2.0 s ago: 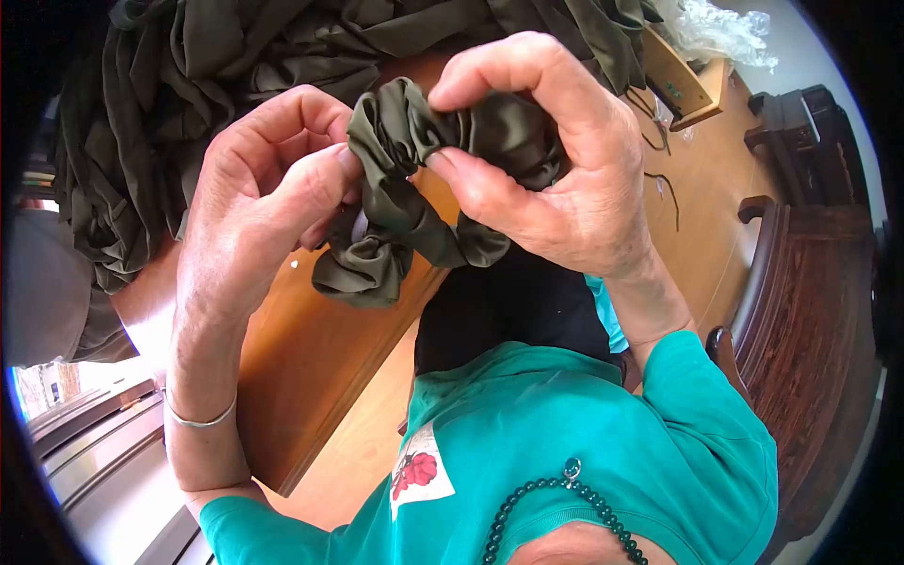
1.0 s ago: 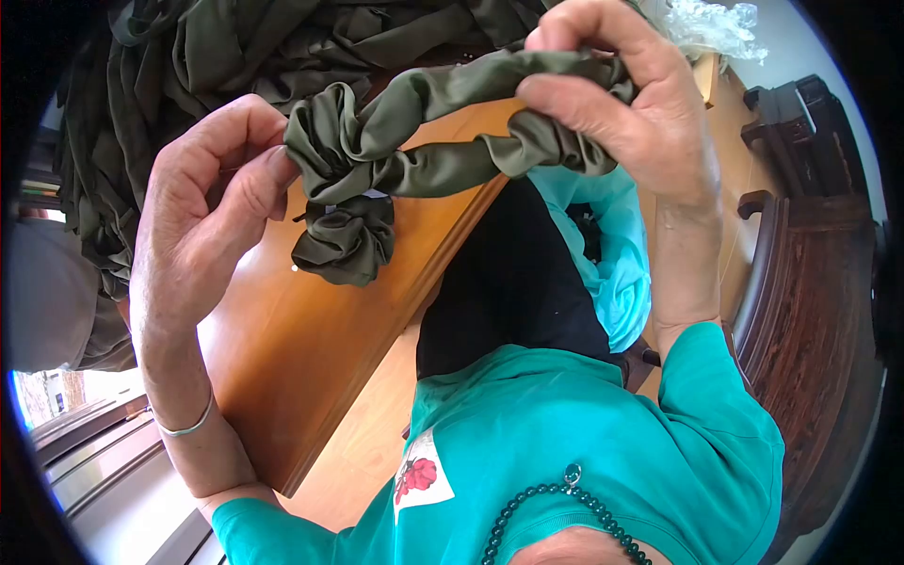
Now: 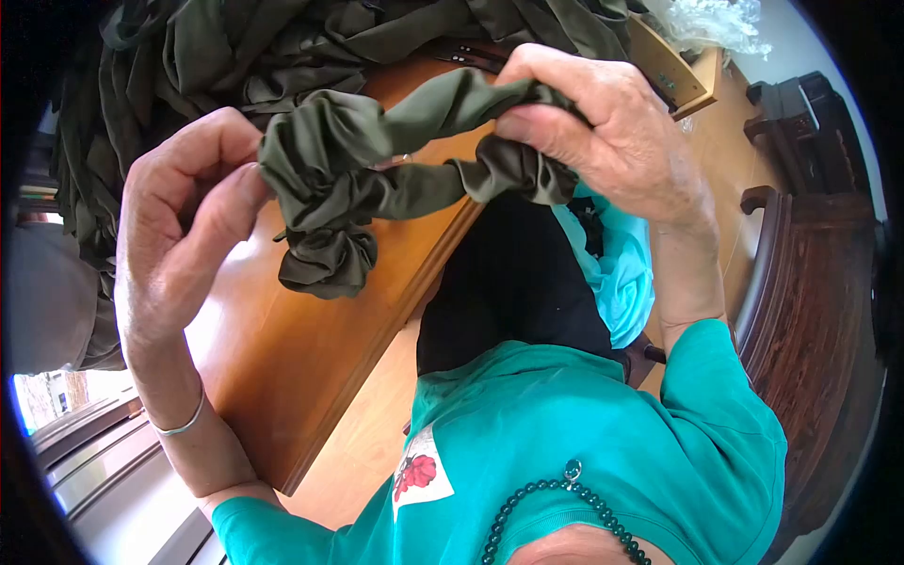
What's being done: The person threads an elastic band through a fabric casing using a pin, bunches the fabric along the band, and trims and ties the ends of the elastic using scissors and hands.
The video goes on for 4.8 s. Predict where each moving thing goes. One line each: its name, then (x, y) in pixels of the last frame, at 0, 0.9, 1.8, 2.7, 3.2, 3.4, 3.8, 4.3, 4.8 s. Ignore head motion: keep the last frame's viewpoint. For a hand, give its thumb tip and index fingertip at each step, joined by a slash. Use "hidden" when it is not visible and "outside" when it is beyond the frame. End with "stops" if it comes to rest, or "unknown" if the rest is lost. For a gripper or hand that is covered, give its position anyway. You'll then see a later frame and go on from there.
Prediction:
olive green fabric casing: (417, 141) (411, 157) (394, 76) (406, 95) (415, 112) (411, 102) (447, 100) (447, 100) (429, 143)
white elastic band: hidden hidden (334, 156) (340, 164) (328, 191) (341, 157) (371, 197) stops
thin threading rod with safety pin: hidden hidden hidden (321, 145) (322, 157) (310, 141) (296, 152) (285, 161) (246, 182)
gathered olive fabric scrunchie: (328, 261) (328, 261) (328, 261) (356, 200) (351, 220) (348, 191) (359, 215) stops
left hand: (267, 171)/(266, 185) (259, 182)/(251, 183) (254, 138)/(255, 150) (274, 144)/(275, 166) (260, 149)/(278, 185) (248, 139)/(268, 173) (212, 134)/(235, 140) (255, 150)/(261, 137) (268, 131)/(264, 120)
right hand: (493, 125)/(509, 95) (510, 147)/(513, 134) (530, 24)/(515, 4) (444, 86)/(421, 48) (377, 124)/(354, 107) (386, 78)/(370, 51) (446, 180)/(448, 121) (451, 200)/(453, 116) (440, 218)/(415, 187)

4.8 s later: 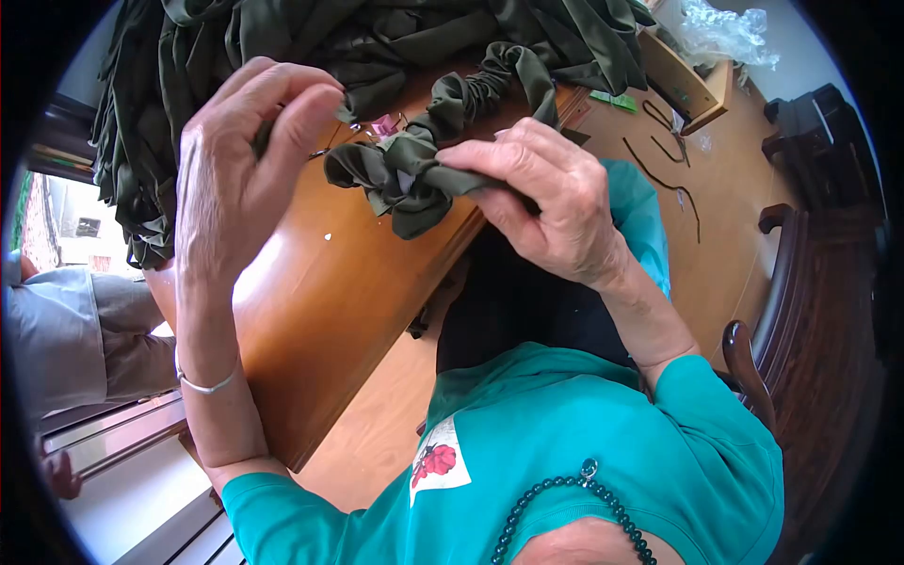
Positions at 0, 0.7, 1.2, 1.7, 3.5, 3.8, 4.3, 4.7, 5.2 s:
olive green fabric casing: (466, 120) (465, 138) (446, 81) (583, 94) hidden (462, 84) (515, 156) stops
white elastic band: (405, 181) (365, 143) (270, 82) (271, 77) hidden (323, 208) (322, 209) (322, 209) (287, 192)
thin threading rod with safety pin: (322, 151) (322, 151) (322, 151) (322, 151) (322, 151) (322, 151) (322, 151) (301, 161) (237, 138)
gathered olive fabric scrunchie: (393, 191) (334, 159) (214, 124) (76, 197) (191, 273) stops
pink binder clip: (383, 127) hidden hidden (123, 170) (279, 253) hidden hidden hidden hidden
left hand: (335, 97)/(327, 93) (359, 144)/(352, 119) (235, 93)/(226, 90) (92, 157)/(84, 168) unknown
right hand: (471, 190)/(452, 157) (482, 149)/(468, 96) (540, 96)/(524, 58) (665, 135)/(660, 111) unknown

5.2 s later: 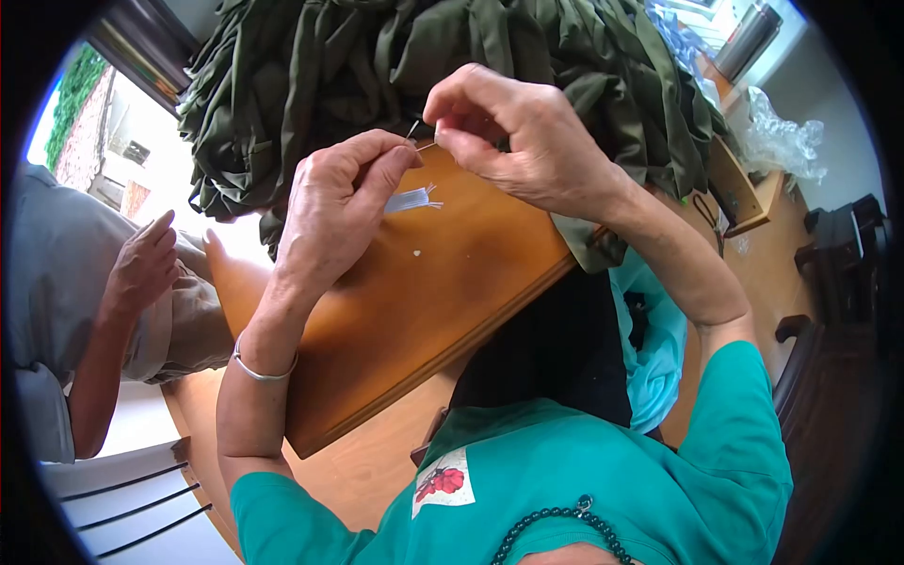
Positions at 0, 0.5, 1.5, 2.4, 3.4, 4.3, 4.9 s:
white elastic band: (404, 201) (336, 195) (344, 209) (416, 190) (330, 210) (322, 234) (299, 133)
thin threading rod with safety pin: (421, 143) (375, 114) (378, 119) (434, 106) (370, 118) (359, 111) (353, 99)
left hand: (406, 156)/(405, 159) (345, 124)/(377, 145) (362, 240)/(379, 186) (424, 180)/(442, 125) (313, 135)/(324, 131) (305, 144)/(302, 128) (312, 138)/(293, 126)
right hand: (451, 132)/(440, 114) (376, 106)/(350, 92) (379, 113)/(350, 112) (455, 80)/(416, 87) (370, 155)/(363, 113) (345, 152)/(335, 106) (345, 138)/(328, 96)

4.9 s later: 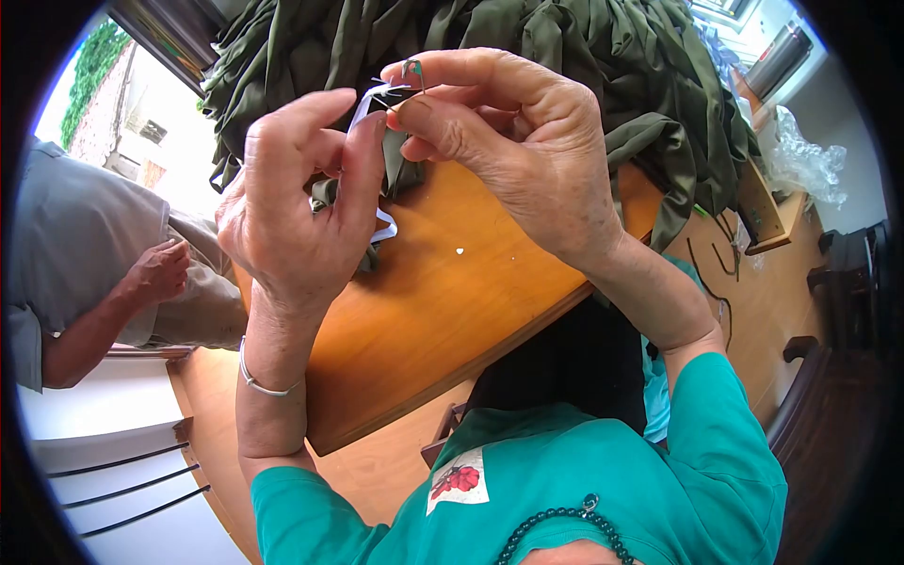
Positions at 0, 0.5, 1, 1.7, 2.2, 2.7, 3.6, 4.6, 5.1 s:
white elastic band: (364, 113) (409, 106) (423, 107) (398, 185) (392, 221) (396, 222) (399, 168) (381, 51) (615, 290)
thin threading rod with safety pin: (410, 85) (419, 82) (442, 82) (402, 111) (407, 124) (410, 134) (431, 94) (684, 150) (682, 396)
left hand: (370, 121)/(353, 105) (376, 132)/(392, 108) (385, 140)/(408, 108) (398, 121)/(396, 125) (364, 111)/(408, 124) (371, 117)/(403, 134) (397, 118)/(415, 110) (322, 90)/(336, 99) (530, 298)/(536, 291)
right hand: (412, 125)/(394, 76) (433, 101)/(403, 80) (439, 108)/(395, 95) (438, 135)/(413, 104) (433, 135)/(419, 97) (438, 145)/(433, 126) (441, 115)/(436, 91) outside (699, 304)/(666, 272)

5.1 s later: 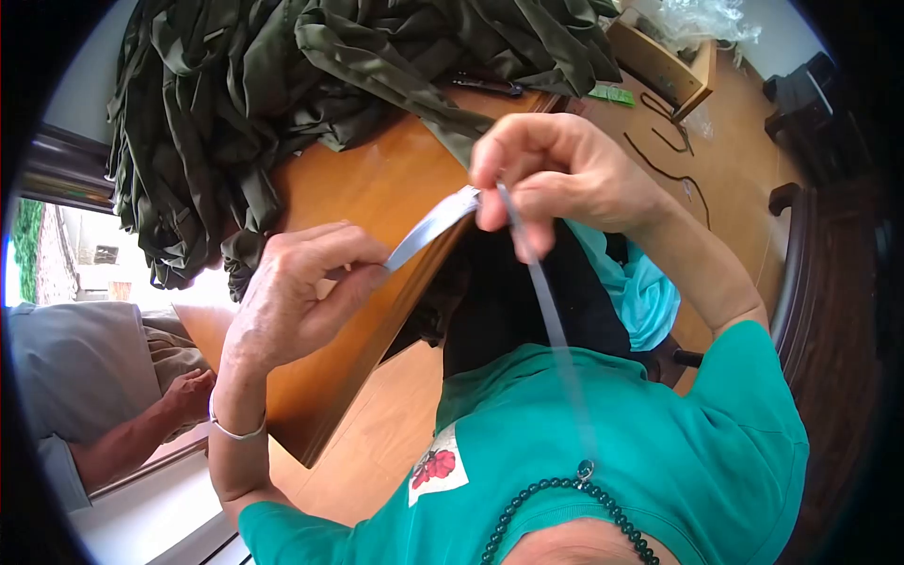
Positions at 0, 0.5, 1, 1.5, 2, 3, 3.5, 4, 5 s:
olive green fabric casing: (417, 96) (417, 96) (417, 96) (468, 131) (310, 193) (350, 203) (316, 200) (279, 226) (262, 235)
white elastic band: (428, 229) (437, 181) (469, 302) (446, 292) (411, 277) (412, 256) (387, 259) (344, 245) (292, 266)
thin threading rod with safety pin: (548, 311) (457, 280) (414, 281) (478, 187) (505, 142) (532, 117) (465, 120) (384, 140) (217, 214)
left hand: (369, 270)/(372, 262) (438, 222)/(434, 181) (468, 272)/(472, 262) (396, 83)/(408, 68) (101, 195)/(109, 189) (196, 286)/(197, 263) (215, 280)/(217, 275) (233, 203)/(264, 231) (222, 211)/(252, 235)
right hand: (511, 200)/(463, 185) (500, 171)/(480, 165) (488, 295)/(469, 284) (511, 260)/(482, 283) (515, 197)/(486, 211) (531, 171)/(501, 170) (479, 180)/(445, 183) (325, 170)/(312, 163) (299, 215)/(269, 200)

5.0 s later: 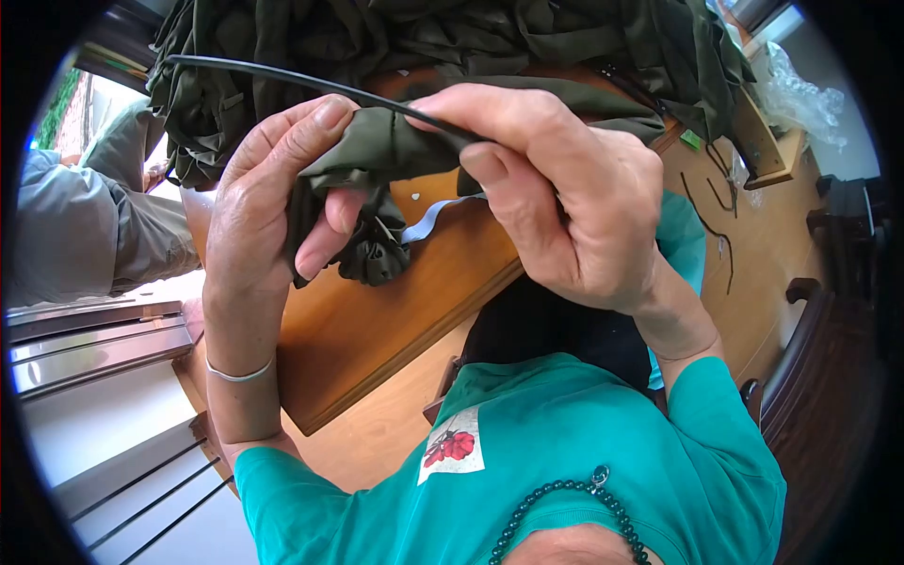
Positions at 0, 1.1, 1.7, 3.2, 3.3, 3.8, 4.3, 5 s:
olive green fabric casing: (367, 148) (356, 110) (394, 143) (449, 115) (444, 122) (443, 173) (448, 152) (479, 119)
white elastic band: (438, 209) (517, 210) (499, 197) (506, 182) (499, 189) (507, 215) (505, 215) (510, 186)
thin threading rod with safety pin: (339, 89) (506, 96) (498, 130) (532, 95) (523, 98) (469, 120) (481, 87) (506, 79)
left hand: (322, 97)/(358, 144) (286, 81)/(339, 125) (353, 103)/(399, 160) (411, 95)/(416, 100) (419, 103)/(423, 103) (450, 131)/(453, 132) (440, 91)/(443, 102) (425, 109)/(423, 108)
right hand: (476, 143)/(438, 103) (642, 105)/(610, 96) (567, 116)/(554, 114) (500, 104)/(500, 91) (489, 117)/(484, 101) (486, 134)/(479, 95) (495, 115)/(472, 51) (513, 106)/(499, 71)

